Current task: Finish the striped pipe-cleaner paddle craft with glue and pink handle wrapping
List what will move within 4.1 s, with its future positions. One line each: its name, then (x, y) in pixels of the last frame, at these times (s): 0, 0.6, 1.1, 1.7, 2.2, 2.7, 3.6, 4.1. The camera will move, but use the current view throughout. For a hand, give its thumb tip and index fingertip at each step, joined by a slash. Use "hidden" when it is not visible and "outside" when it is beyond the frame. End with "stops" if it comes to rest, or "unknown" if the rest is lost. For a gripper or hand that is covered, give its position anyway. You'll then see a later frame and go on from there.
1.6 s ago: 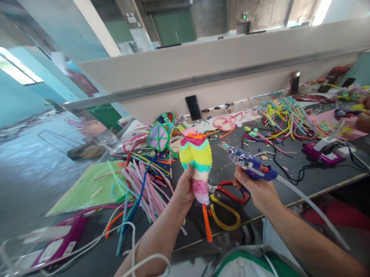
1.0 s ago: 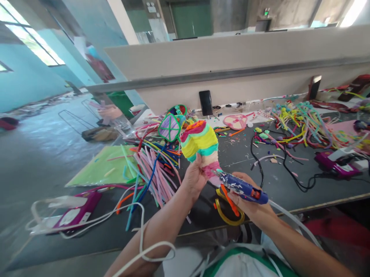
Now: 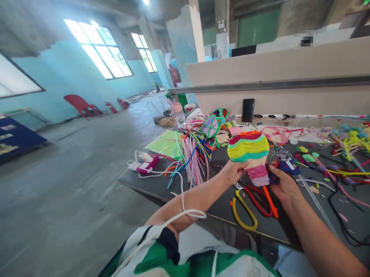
striped pipe-cleaner paddle: (250, 155) (256, 158) (257, 158) (240, 144) (253, 149) (258, 157) (255, 165) (250, 165)
blue hot glue gun: (287, 165) (282, 164) (283, 166) (284, 163) (287, 166) (294, 169) (298, 170) (295, 168)
pale pink pipe cleaner: hidden hidden hidden hidden hidden hidden (189, 141) (181, 127)
left hand: (251, 164)/(249, 152) (254, 167)/(253, 157) (257, 167)/(256, 158) (242, 152)/(241, 145) (259, 159)/(255, 151) (258, 182)/(259, 176) (193, 150)/(191, 152) (183, 130)/(185, 130)
right hand: (270, 166)/(274, 163) (268, 169)/(267, 162) (269, 170)/(267, 163) (272, 168)/(273, 162) (276, 168)/(281, 163) (282, 169)/(286, 163) (280, 168)/(284, 164) (280, 167)/(286, 162)

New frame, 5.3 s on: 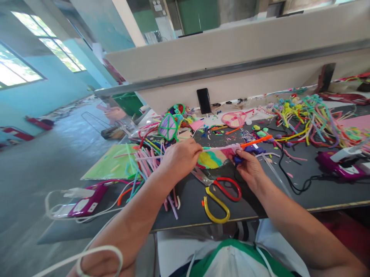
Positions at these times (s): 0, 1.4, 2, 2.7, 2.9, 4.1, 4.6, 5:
striped pipe-cleaner paddle: (216, 157) (230, 153) (228, 153) (219, 159) (220, 159) (216, 154) stops
pale pink pipe cleaner: (179, 152) (193, 149) (191, 145) (209, 141) (210, 141) hidden hidden hidden
left hand: (201, 151)/(203, 151) (223, 152)/(225, 150) (225, 148)/(225, 149) (223, 146)/(225, 147) (223, 145)/(225, 146) unknown
right hand: (237, 152)/(241, 147) (242, 148)/(245, 146) stops

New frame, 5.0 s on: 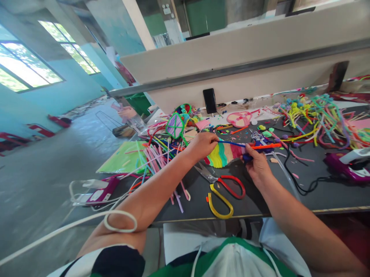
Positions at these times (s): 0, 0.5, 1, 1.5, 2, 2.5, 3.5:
dark blue pipe cleaner: (216, 141) (213, 140) (217, 138) (221, 141) (217, 138) (211, 138) (209, 139)
left hand: (216, 142)/(220, 141) (217, 141)/(218, 141) (218, 140)/(227, 139) (218, 142)/(228, 143) (218, 142)/(226, 141) (208, 141)/(214, 138) (198, 147)/(204, 140)

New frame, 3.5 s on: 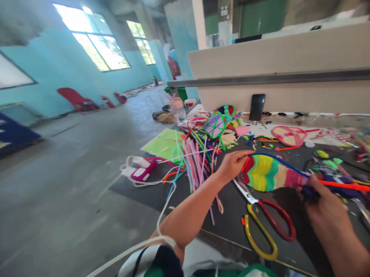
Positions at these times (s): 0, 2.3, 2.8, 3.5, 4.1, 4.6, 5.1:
striped pipe-cleaner paddle: (271, 174) hidden hidden (270, 174) (272, 176) (280, 177) (284, 179)
blue hot glue gun: (327, 183) hidden hidden (334, 184) (341, 187) stops
dark blue pipe cleaner: (266, 155) (207, 138) (203, 157) stops
pale pink pipe cleaner: hidden hidden hidden (196, 148) (257, 153) (260, 158) (263, 161)
left hand: (248, 158)/(257, 153) (203, 141)/(204, 138) (191, 177)/(198, 176) (197, 163)/(202, 163) (245, 159)/(257, 154) (278, 162)/(283, 155) (279, 168)/(283, 165)

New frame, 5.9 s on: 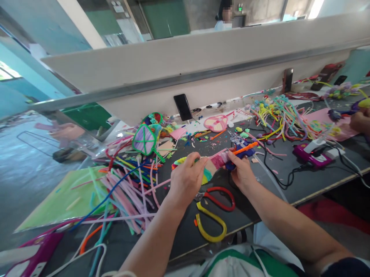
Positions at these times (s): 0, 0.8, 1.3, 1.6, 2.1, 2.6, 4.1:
blue hot glue gun: (242, 151) (245, 151) (281, 178) (260, 181) (260, 178) (272, 175) (242, 153)
pale pink pipe cleaner: (182, 175) (199, 164) (202, 165) (201, 167) (205, 169) (203, 167) (174, 178)
left hand: (204, 166)/(207, 158) (204, 163)/(206, 160) (205, 164)/(206, 163) (207, 167)/(206, 168) (208, 167)/(211, 165) (207, 166)/(211, 165) (214, 171)/(221, 162)
right hand: (229, 152)/(231, 149) (233, 154)/(234, 150) (258, 182)/(259, 179) (244, 188)/(247, 188) (245, 186)/(249, 188) (250, 177)/(253, 179) (229, 161)/(231, 159)

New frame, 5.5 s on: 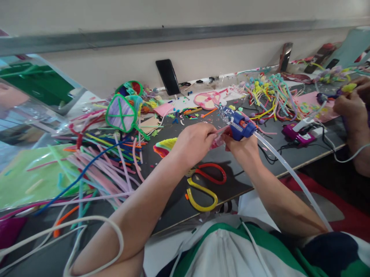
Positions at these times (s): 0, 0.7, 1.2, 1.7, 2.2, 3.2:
pale pink pipe cleaner: (194, 143) (200, 143) (201, 143) (201, 139) (200, 143) (198, 142)
left hand: (215, 134)/(216, 137) (212, 137)/(211, 139) (215, 138)/(215, 140) (210, 136)/(209, 136) (211, 139)/(211, 141) (206, 138)/(204, 139)

